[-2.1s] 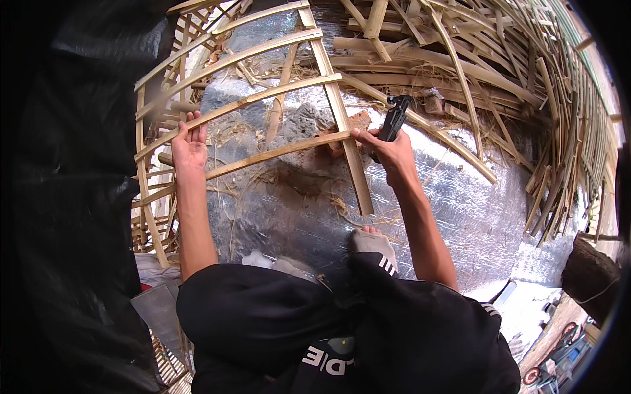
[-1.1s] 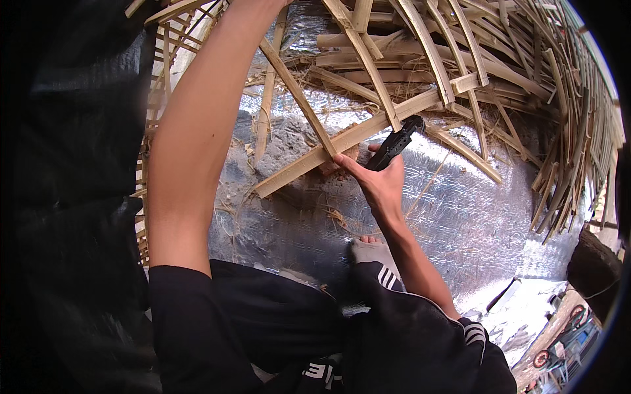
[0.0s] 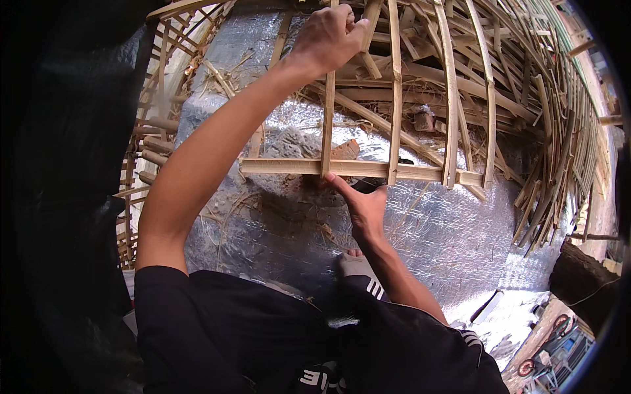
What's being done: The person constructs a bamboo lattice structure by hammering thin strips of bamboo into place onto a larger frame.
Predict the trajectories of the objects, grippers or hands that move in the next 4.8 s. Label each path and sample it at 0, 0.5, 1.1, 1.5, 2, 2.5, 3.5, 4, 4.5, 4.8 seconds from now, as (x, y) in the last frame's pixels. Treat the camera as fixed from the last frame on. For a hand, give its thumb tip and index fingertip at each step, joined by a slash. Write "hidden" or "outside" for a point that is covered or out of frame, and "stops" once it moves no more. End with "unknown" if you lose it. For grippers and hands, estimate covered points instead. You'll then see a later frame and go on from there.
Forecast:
bamboo lattice frame: (398, 79) (381, 103) (392, 111) (387, 124) stops
black claw hammer: (369, 184) (373, 179) (379, 180) (393, 220) (383, 221) stops
small metal nails: hidden (318, 137) (300, 127) (304, 140) (309, 155) (316, 158) (310, 154) (310, 159) hidden hidden
left hand: (367, 28)/(345, 32) (331, 135)/(342, 139) (308, 115)/(330, 130) (285, 123)/(279, 150) (324, 154)/(333, 140) (326, 161)/(332, 145) (324, 157)/(329, 141) (323, 161)/(326, 155) stops
right hand: (332, 176)/(361, 174) (332, 176)/(346, 171) (341, 175)/(358, 175) (379, 217)/(377, 223) (359, 225)/(365, 232) (357, 226)/(366, 233) (357, 225)/(366, 232) (358, 223)/(367, 231) (367, 220)/(367, 227) (366, 221)/(367, 229)

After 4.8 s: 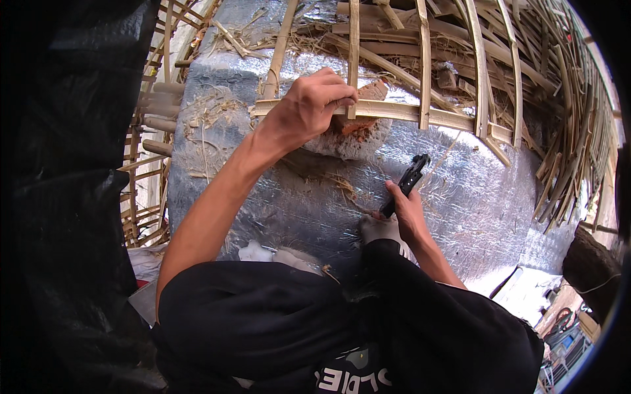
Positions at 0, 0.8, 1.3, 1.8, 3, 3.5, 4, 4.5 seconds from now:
black claw hammer: (408, 181) (408, 182) (424, 169) (392, 132) (401, 127) (402, 124) (389, 122) (386, 121)
left hand: (345, 101)/(355, 97) (350, 102)/(360, 97) (352, 106)/(361, 102) (353, 105)/(356, 100) (337, 121)/(343, 80) (358, 117)/(367, 82) (352, 111)/(356, 93) (351, 110)/(358, 97)
right hand: (389, 180)/(390, 190) (391, 180)/(391, 192) (417, 188)/(406, 194) (402, 142)/(388, 166) (412, 133)/(400, 166) (415, 135)/(400, 159) (394, 136)/(398, 162) (384, 142)/(409, 158)

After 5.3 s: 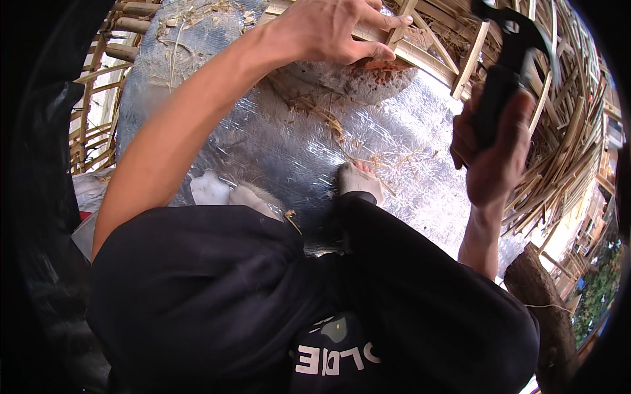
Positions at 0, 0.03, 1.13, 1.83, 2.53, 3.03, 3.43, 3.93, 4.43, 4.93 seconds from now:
black claw hammer: (506, 71) (465, 57) (463, 66) (464, 77) (464, 80) (456, 97) (476, 95) (453, 80) (420, 69) (490, 90)
left hand: (388, 52)/(393, 34) (387, 52)/(392, 33) (387, 52)/(394, 37) (377, 49)/(383, 34) (379, 48)/(393, 30) (363, 57)/(406, 31) (369, 51)/(414, 11) (369, 55)/(407, 13) (375, 52)/(412, 15) (366, 53)/(402, 14)
right hand: (528, 98)/(468, 104) (504, 85)/(458, 107) (484, 93)/(443, 114) (480, 92)/(441, 116) (491, 110)/(436, 122) (473, 107)/(434, 125) (498, 110)/(447, 127) (472, 98)/(434, 127) (444, 78)/(422, 118) (503, 112)/(451, 130)

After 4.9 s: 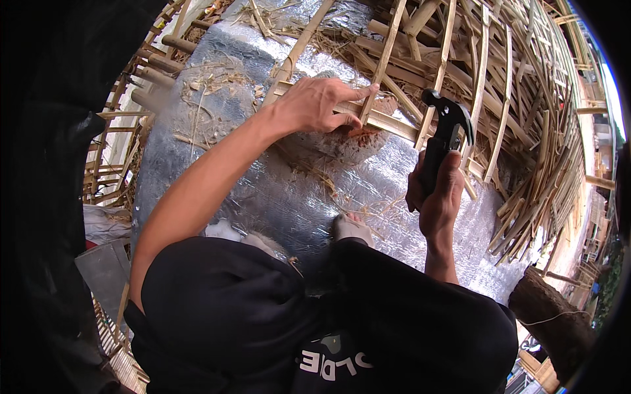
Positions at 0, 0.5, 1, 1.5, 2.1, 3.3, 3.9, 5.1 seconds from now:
bamboo lattice frame: (446, 57) (446, 57) (446, 57) (446, 57) (443, 69) (436, 68) (440, 69) (446, 48)
black claw hammer: (441, 138) (384, 139) (444, 132) (427, 133) (427, 152) (418, 128) (460, 130) (466, 129)
left hand: (354, 123)/(380, 88) (358, 120)/(386, 89) (348, 117)/(364, 95) (351, 113)/(376, 91) (323, 106)/(336, 85) (320, 97)/(307, 89) (327, 102)/(319, 92) (333, 107)/(310, 97)
right hand: (450, 151)/(416, 174) (425, 150)/(400, 172) (461, 141)/(422, 166) (457, 166)/(420, 166) (442, 155)/(406, 183) (454, 167)/(415, 160) (476, 137)/(428, 146) (461, 137)/(416, 155)

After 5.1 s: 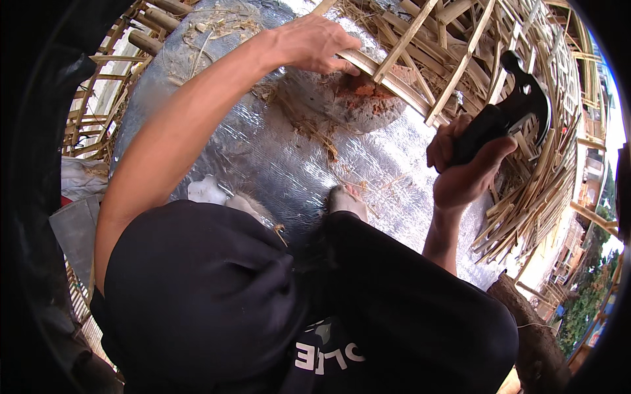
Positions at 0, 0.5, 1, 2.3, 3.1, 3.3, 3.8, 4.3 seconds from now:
bamboo lattice frame: (474, 41) (469, 38) (479, 26) (514, 42) (505, 49) (497, 47) (480, 68) (490, 69)
black claw hammer: (496, 118) (398, 94) (468, 108) (439, 167) (308, 152) (328, 160) (370, 168) (410, 177)
left hand: (350, 71)/(328, 55) (351, 68)/(332, 50) (341, 71)/(324, 55) (375, 53)/(351, 24) (375, 85)/(361, 67) (365, 85)/(353, 67) (353, 80)/(351, 55) (344, 96)/(355, 68)
right hand: (492, 123)/(438, 132) (415, 100)/(405, 140) (472, 117)/(429, 142) (438, 147)/(426, 154) (299, 170)/(298, 181) (317, 178)/(321, 190) (354, 185)/(359, 202) (397, 182)/(402, 191)

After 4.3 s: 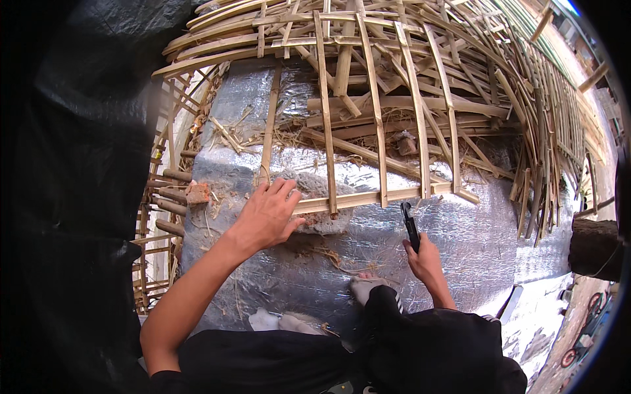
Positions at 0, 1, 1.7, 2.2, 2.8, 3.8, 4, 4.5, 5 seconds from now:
black claw hammer: (411, 229) (428, 219) stops
left hand: (299, 221)/(293, 197) (394, 290)/(370, 249) outside (318, 239)/(304, 216) (266, 208)/(261, 195) (294, 184)/(257, 187) (270, 174)/(238, 177) (212, 130)/(194, 145) (88, 172)/(80, 185)
right hand: (401, 241)/(412, 244) (423, 170)/(424, 159) (421, 116)/(426, 112) (366, 89)/(363, 86) (271, 103)/(272, 97) (342, 123)/(340, 105) (358, 125)/(352, 103) (445, 100)/(445, 78) (523, 140)/(514, 143)

